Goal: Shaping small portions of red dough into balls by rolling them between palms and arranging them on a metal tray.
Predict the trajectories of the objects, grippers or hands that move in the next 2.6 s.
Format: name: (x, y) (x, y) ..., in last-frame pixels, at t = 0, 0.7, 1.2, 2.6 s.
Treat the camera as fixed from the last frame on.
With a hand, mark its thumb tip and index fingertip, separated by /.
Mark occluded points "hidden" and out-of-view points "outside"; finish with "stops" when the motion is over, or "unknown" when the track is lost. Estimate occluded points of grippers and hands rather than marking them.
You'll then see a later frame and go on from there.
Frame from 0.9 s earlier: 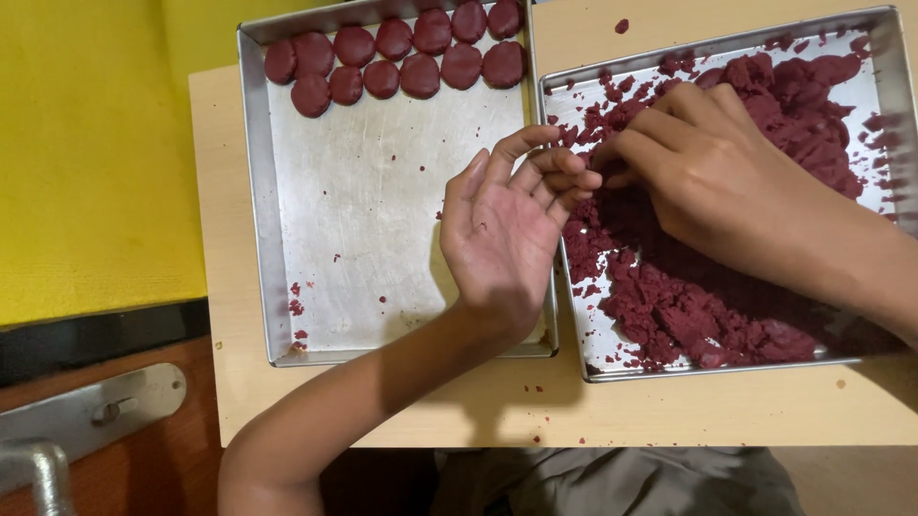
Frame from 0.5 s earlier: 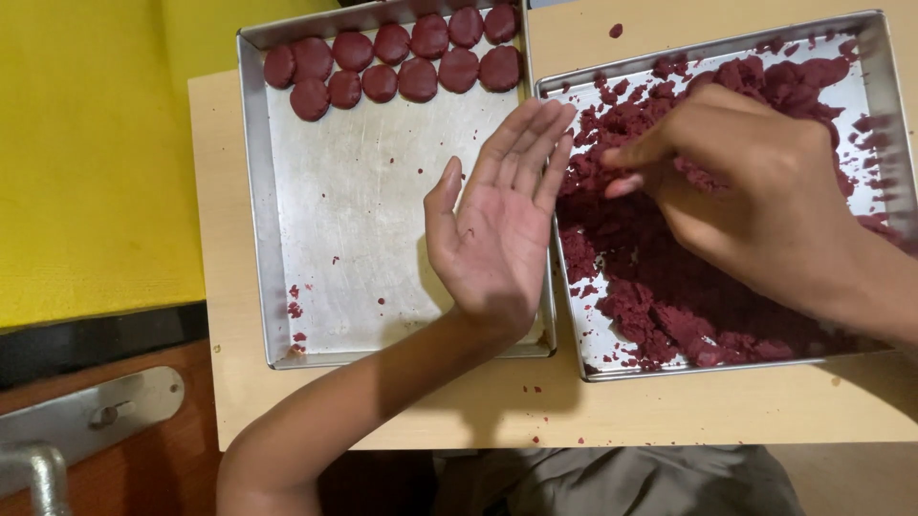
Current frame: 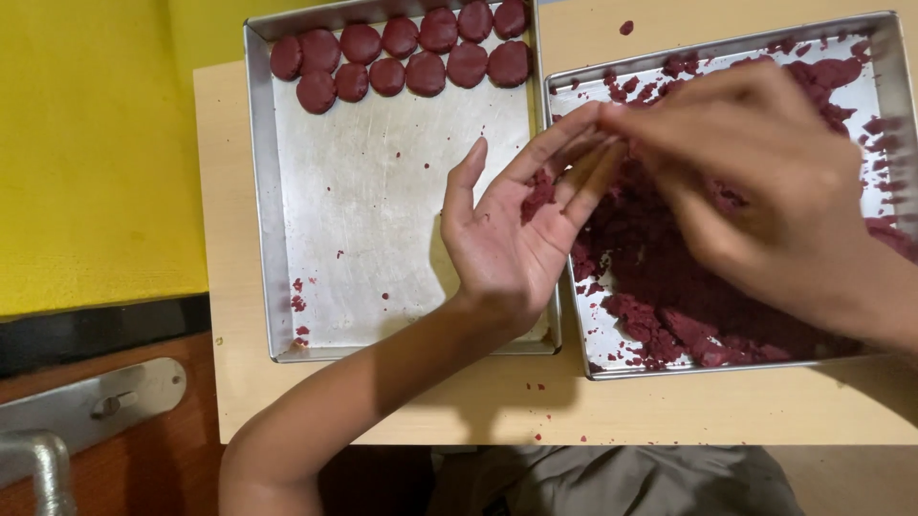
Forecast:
small portion of red dough: (538, 195) (519, 194) (524, 199) (559, 189)
left hand: (485, 141)/(583, 115) (451, 142)/(562, 110) (455, 142)/(565, 112) (490, 123)/(599, 92)
right hand: (641, 150)/(618, 110) (607, 210)/(589, 190) (653, 181)/(612, 183) (615, 155)/(600, 135)

